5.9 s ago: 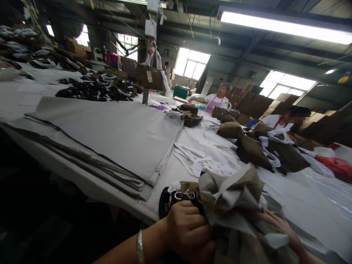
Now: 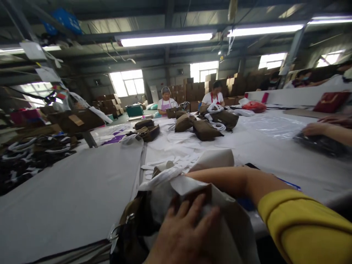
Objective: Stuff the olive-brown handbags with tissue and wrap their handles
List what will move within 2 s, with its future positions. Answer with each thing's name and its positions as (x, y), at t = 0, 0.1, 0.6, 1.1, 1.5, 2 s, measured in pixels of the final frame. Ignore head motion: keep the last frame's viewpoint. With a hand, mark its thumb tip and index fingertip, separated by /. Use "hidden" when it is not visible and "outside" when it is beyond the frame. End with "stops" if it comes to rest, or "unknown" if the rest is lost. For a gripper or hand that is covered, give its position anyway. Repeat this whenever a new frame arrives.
olive-brown handbag: (135, 227) (140, 225) (174, 220) (189, 219) (184, 221) (181, 217)
crumpled tissue sheet: (209, 205) (213, 203) (203, 180) (188, 182) (178, 187) (184, 194)
left hand: (208, 248)/(219, 212) (198, 229)/(210, 198) (182, 201)/(176, 171) (187, 188)/(176, 159) (176, 187)/(175, 167) (168, 200)/(190, 179)

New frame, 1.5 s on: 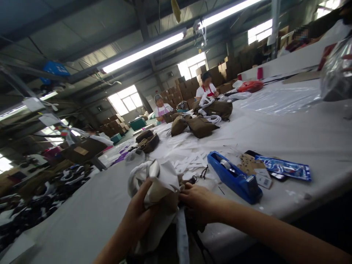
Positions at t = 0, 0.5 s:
crumpled tissue sheet: (159, 198) (167, 203)
left hand: (156, 200)/(157, 179) (152, 214)/(173, 187)
right hand: (189, 216)/(174, 202) (195, 201)/(188, 199)

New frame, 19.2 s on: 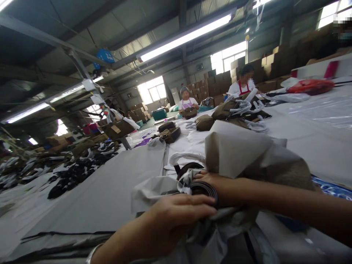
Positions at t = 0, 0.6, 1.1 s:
olive-brown handbag: (193, 175) (190, 182) (190, 182)
large tissue sheet: (231, 183) (242, 186) (224, 195)
coiled dark strap: (202, 194) (203, 209) hidden
left hand: (189, 213)/(216, 206) (200, 224)/(222, 215) (178, 223)/(187, 197)
right hand: (198, 202)/(195, 202) (222, 216)/(226, 223) (203, 183)/(204, 185)

